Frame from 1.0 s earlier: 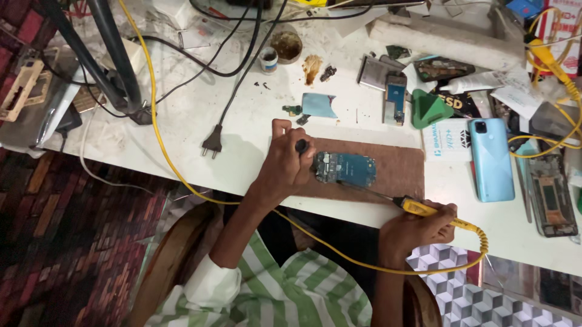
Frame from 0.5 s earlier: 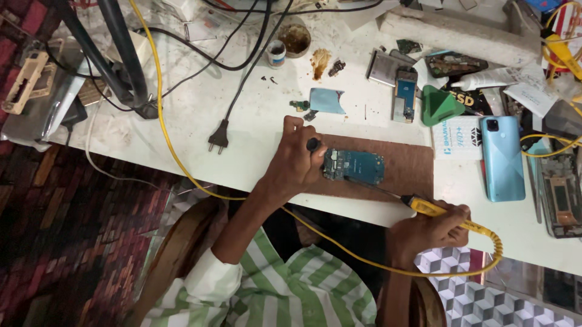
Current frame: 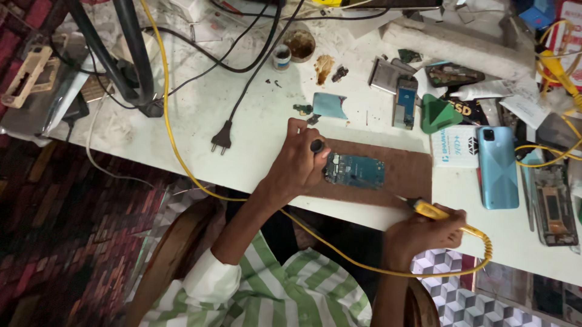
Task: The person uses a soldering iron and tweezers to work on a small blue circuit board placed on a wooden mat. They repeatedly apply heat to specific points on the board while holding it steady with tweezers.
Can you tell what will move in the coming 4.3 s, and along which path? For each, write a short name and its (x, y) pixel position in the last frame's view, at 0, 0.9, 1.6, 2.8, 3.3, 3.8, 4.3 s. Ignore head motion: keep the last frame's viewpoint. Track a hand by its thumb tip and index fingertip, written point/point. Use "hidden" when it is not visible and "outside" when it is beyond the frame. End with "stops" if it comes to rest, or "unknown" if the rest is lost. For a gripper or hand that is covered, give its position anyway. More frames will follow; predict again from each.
yellow soldering iron: (425, 208) (421, 203) (447, 197) (392, 84) (382, 86) (385, 87) (389, 93)
black-handled tweezers: (318, 148) (314, 146) (313, 145) (308, 146) stops
left hand: (328, 151)/(321, 143) (324, 145)/(319, 139) (321, 147)/(316, 136) (311, 140)/(307, 135) stops
right hand: (465, 213)/(441, 216) (464, 209)/(441, 209) (486, 214)/(456, 201) (416, 86)/(400, 80) (406, 84)/(389, 92) (409, 82)/(391, 87) (416, 88)/(399, 94)

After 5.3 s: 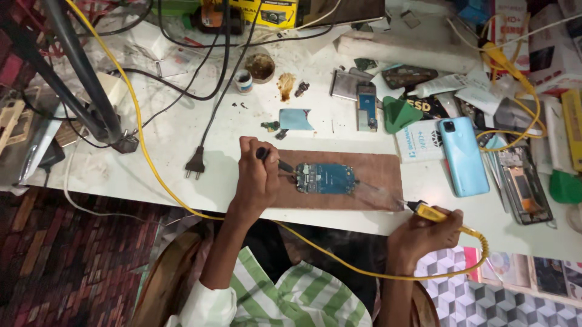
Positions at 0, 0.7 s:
right hand: (467, 216)/(443, 217) (467, 229)/(449, 226)

